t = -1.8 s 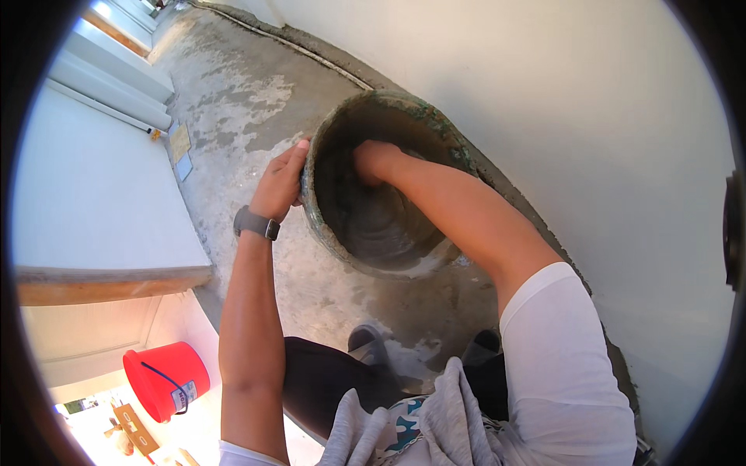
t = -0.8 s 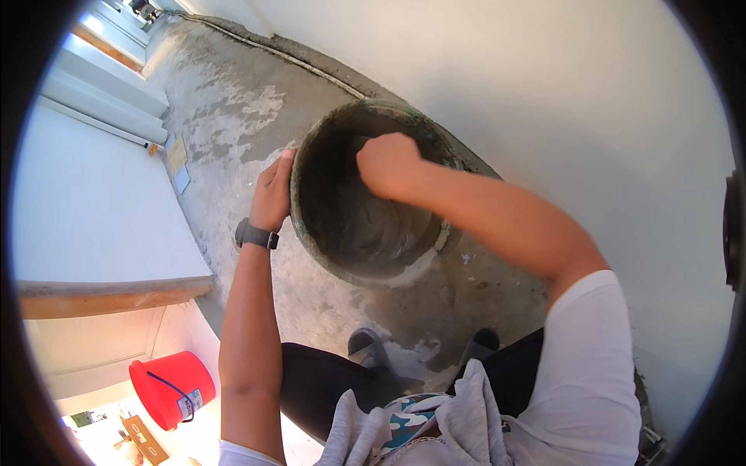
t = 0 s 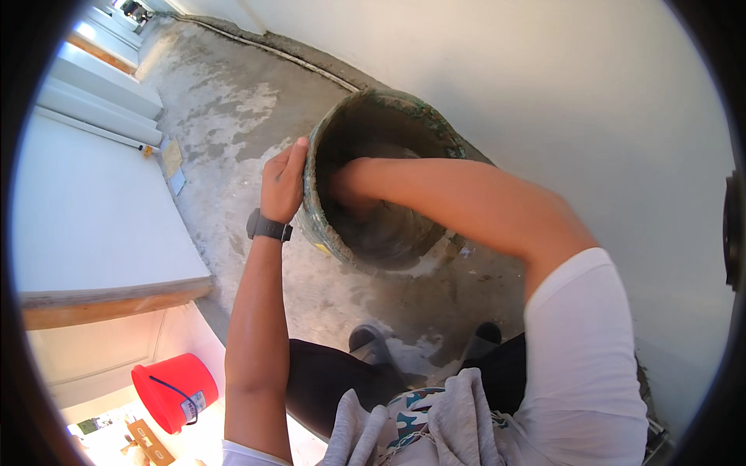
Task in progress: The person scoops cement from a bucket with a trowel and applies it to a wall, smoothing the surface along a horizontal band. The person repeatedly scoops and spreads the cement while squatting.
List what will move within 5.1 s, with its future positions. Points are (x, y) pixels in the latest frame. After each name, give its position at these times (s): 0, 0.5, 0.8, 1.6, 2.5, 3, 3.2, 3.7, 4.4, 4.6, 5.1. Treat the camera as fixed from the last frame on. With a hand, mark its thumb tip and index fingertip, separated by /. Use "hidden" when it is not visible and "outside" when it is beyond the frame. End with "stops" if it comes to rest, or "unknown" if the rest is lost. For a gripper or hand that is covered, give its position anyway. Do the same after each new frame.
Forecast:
trowel with pale handle: (372, 147) (384, 150) hidden hidden (423, 143) (403, 206) (388, 217) (419, 166) (428, 203) (417, 203) (389, 168)
left hand: (302, 140)/(315, 150) (299, 139)/(313, 148) (284, 143)/(298, 148) (282, 155)/(291, 151) (290, 144)/(304, 153) (316, 134)/(327, 144) (318, 130)/(329, 141) (312, 131)/(321, 141) (311, 134)/(321, 145) (310, 132)/(323, 142) (304, 133)/(314, 144)
right hand: (364, 214)/(360, 203) (405, 185)/(406, 183) (352, 175)/(351, 174) (339, 187)/(336, 181) (455, 178)/(457, 167) (420, 218)/(428, 208) (402, 224)/(405, 214) (444, 180)/(449, 176) (461, 210)/(468, 198) (436, 208)/(443, 199) (408, 185)/(410, 179)

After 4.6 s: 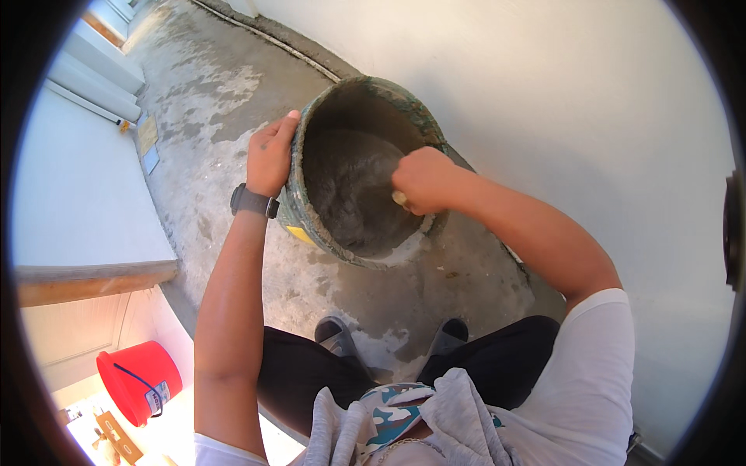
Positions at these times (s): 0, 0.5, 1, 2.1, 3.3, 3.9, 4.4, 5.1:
trowel with pale handle: (393, 195) (367, 157) (357, 177) (392, 141) (402, 145) (356, 193) (356, 214) (342, 175)
right hand: (411, 200)/(419, 192) (385, 176)/(388, 170) (365, 186)/(383, 179) (418, 173)/(428, 168) (413, 184)/(426, 175) (368, 207)/(384, 198) (363, 217)/(374, 207) (365, 189)/(368, 187)

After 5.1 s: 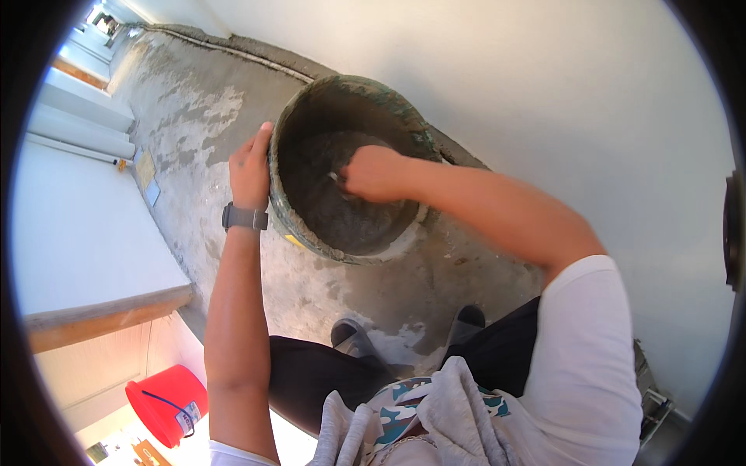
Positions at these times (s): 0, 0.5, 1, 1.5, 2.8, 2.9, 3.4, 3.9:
green cement-crusted bucket: (353, 170) (352, 170) (362, 171) (375, 168) (337, 165) (347, 167) (373, 176) (371, 180)
trowel with pale handle: (333, 177) (365, 172) (383, 207) (426, 173) (541, 251) (540, 253) (457, 164) (403, 174)
left hand: (267, 124)/(276, 136) (267, 125)/(277, 135) (274, 124)/(281, 134) (296, 109)/(297, 118) (251, 136)/(252, 114) (261, 135)/(263, 116) (307, 119)/(312, 128) (316, 117)/(316, 125)
right hand: (358, 187)/(361, 185) (376, 178)/(384, 169) (390, 216)/(412, 213) (455, 178)/(470, 180) (537, 271)/(546, 262) (537, 272)/(546, 264) (489, 191)/(495, 174) (435, 192)/(434, 184)

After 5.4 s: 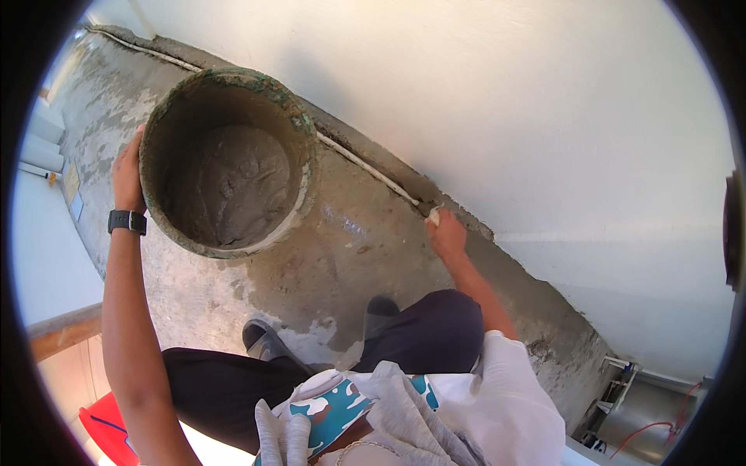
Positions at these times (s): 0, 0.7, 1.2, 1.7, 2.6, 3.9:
trowel with pale handle: (429, 206) (423, 181) (265, 185) (252, 213) (401, 186) (313, 118)
left hand: (139, 139)/(144, 122) (143, 130)/(154, 136) (159, 121)/(172, 130) (156, 121)/(169, 129) (140, 135)/(151, 136) (177, 113)/(185, 126)
right hand: (425, 218)/(436, 214) (425, 209)/(437, 205) (285, 191)/(290, 183) (269, 204)/(279, 188) (398, 201)/(411, 192) (294, 148)/(297, 141)

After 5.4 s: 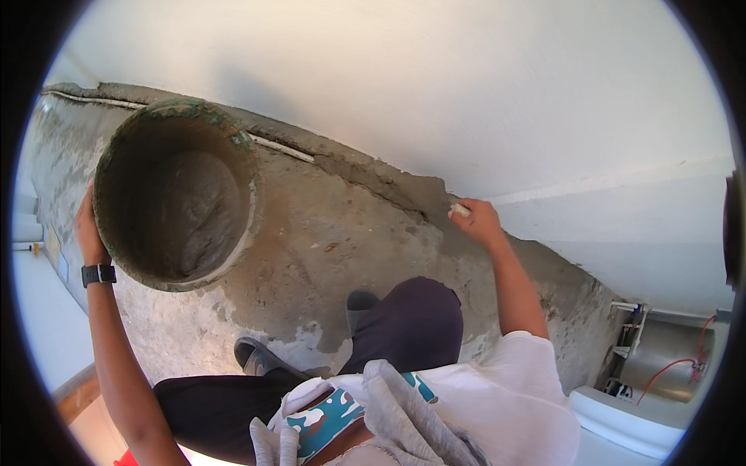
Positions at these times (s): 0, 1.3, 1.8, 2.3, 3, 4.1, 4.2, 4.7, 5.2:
green cement-crusted bucket: (177, 193) (176, 196) (173, 197) (173, 194) (169, 204) (175, 197) (171, 196) (172, 192) (159, 207)
trowel with pale handle: (437, 199) (223, 206) (207, 237) (249, 145) (314, 162) (197, 223) (196, 220) (202, 191) (276, 129)
left hand: (93, 195)/(94, 178) (103, 175)/(118, 178) (102, 176)/(117, 180) (94, 189)/(105, 187) (89, 210)/(93, 201) (101, 178)/(117, 181) (98, 179)/(114, 182) (92, 189)/(106, 187) (86, 221)/(94, 217)
right hand: (453, 213)/(460, 212) (233, 207)/(238, 195) (217, 226)/(223, 210) (285, 129)/(311, 130) (315, 182)/(323, 170) (215, 235)/(219, 224) (211, 234)/(217, 222) (223, 173)/(250, 161) (300, 132)/(310, 133)

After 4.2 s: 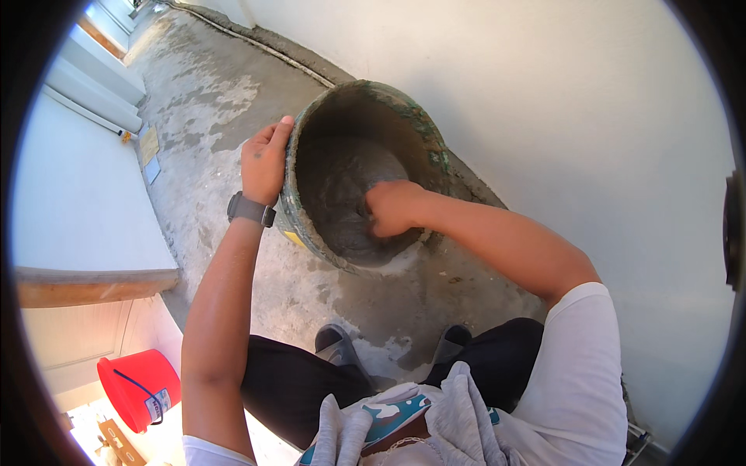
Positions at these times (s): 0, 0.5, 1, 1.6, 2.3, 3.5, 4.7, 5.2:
green cement-crusted bucket: (362, 177) (357, 172) (319, 174) (308, 181) (307, 178) (288, 176) (290, 167) (290, 164)
trowel with pale handle: (365, 207) (404, 191) (459, 162) (445, 180) (434, 172) (461, 199) (494, 234) (498, 247)
left hand: (287, 118)/(297, 130) (268, 123)/(278, 129) (231, 146)/(240, 147) (224, 157)/(228, 143) (227, 156)/(231, 143) (208, 151)/(213, 140) (210, 145)/(213, 135) (212, 142)/(216, 130)
right hand: (377, 227)/(383, 218) (439, 188)/(457, 188) (480, 175)/(484, 178) (446, 200)/(447, 192) (426, 190)/(430, 184) (455, 215)/(462, 207) (483, 247)/(492, 238) (490, 262)/(498, 253)

